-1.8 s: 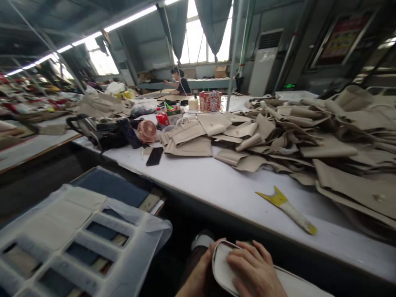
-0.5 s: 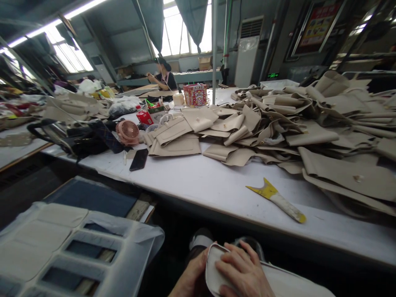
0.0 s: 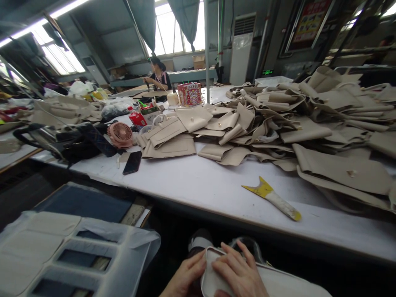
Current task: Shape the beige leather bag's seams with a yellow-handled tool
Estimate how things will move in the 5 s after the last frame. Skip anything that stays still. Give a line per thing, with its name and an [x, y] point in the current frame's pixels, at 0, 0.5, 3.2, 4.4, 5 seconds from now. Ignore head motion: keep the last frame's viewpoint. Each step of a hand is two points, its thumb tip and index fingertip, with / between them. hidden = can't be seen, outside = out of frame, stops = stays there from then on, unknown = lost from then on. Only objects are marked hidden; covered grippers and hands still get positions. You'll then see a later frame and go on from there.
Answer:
beige leather bag: [260, 279] [269, 278] [270, 283] outside outside
left hand: [207, 260]/[217, 250] [212, 261]/[217, 246] outside outside outside
right hand: [211, 291]/[213, 267] [212, 287]/[216, 260] outside outside outside

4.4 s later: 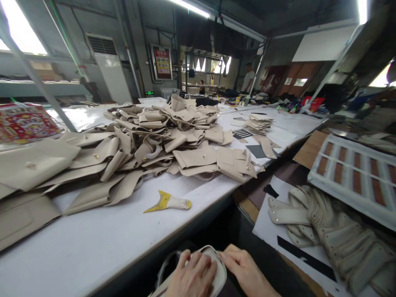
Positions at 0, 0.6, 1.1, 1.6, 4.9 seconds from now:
beige leather bag: [195, 279] [189, 283] [177, 285] [173, 296] outside
right hand: [219, 252]/[223, 276] [208, 254]/[209, 272] [199, 261]/[194, 260] [203, 257]/[198, 239] [163, 243]/[168, 256]

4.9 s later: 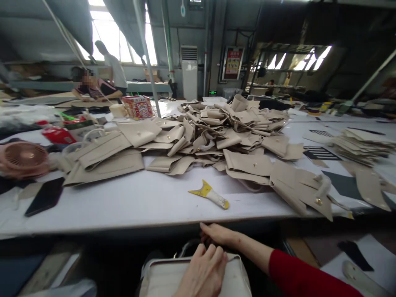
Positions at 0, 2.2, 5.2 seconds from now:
beige leather bag: [189, 279] [163, 292] outside
left hand: [223, 272]/[227, 259] [166, 242]/[165, 253] outside
right hand: [197, 225]/[198, 239] [168, 267]/[160, 260] outside

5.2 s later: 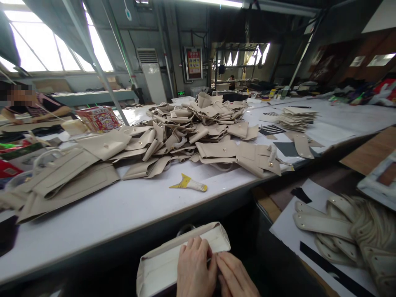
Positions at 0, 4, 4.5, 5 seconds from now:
beige leather bag: [179, 262] [198, 242] [208, 238] [208, 234]
left hand: [210, 252]/[212, 260] [209, 198]/[219, 214] [238, 217]/[229, 249] [240, 225]/[228, 252]

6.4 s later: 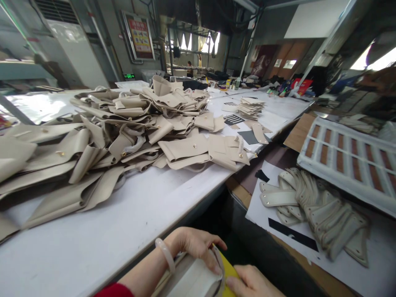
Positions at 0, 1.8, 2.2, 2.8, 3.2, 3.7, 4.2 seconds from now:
yellow forked shaping tool: [230, 279] [200, 230] [195, 241] [225, 227] [218, 236] [214, 232] [217, 239]
left hand: [219, 288]/[227, 250] [201, 249]/[202, 265] [199, 251]/[195, 274] [198, 255]/[190, 274] [202, 258]/[187, 228] [200, 256]/[200, 257] [200, 252]/[197, 262]
right hand: [225, 278]/[233, 296] [191, 235]/[194, 251] [197, 250]/[193, 273] [214, 228]/[224, 240] [207, 233]/[217, 232] [195, 233]/[209, 226] [194, 233]/[207, 233]

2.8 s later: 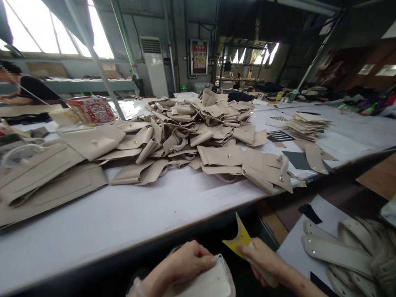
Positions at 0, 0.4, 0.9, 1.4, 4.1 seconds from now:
beige leather bag: [209, 283] [209, 278] [207, 274] [207, 280] outside
yellow forked shaping tool: [247, 250] [238, 254] [233, 248] [235, 257] [126, 279]
left hand: [215, 261]/[204, 274] [217, 267]/[207, 232] [216, 262]/[216, 264] [217, 259]/[212, 268] outside/[112, 291]
right hand: [234, 244]/[243, 262] [227, 245]/[238, 250] [215, 239]/[229, 239] [214, 239]/[227, 246] outside/[116, 294]

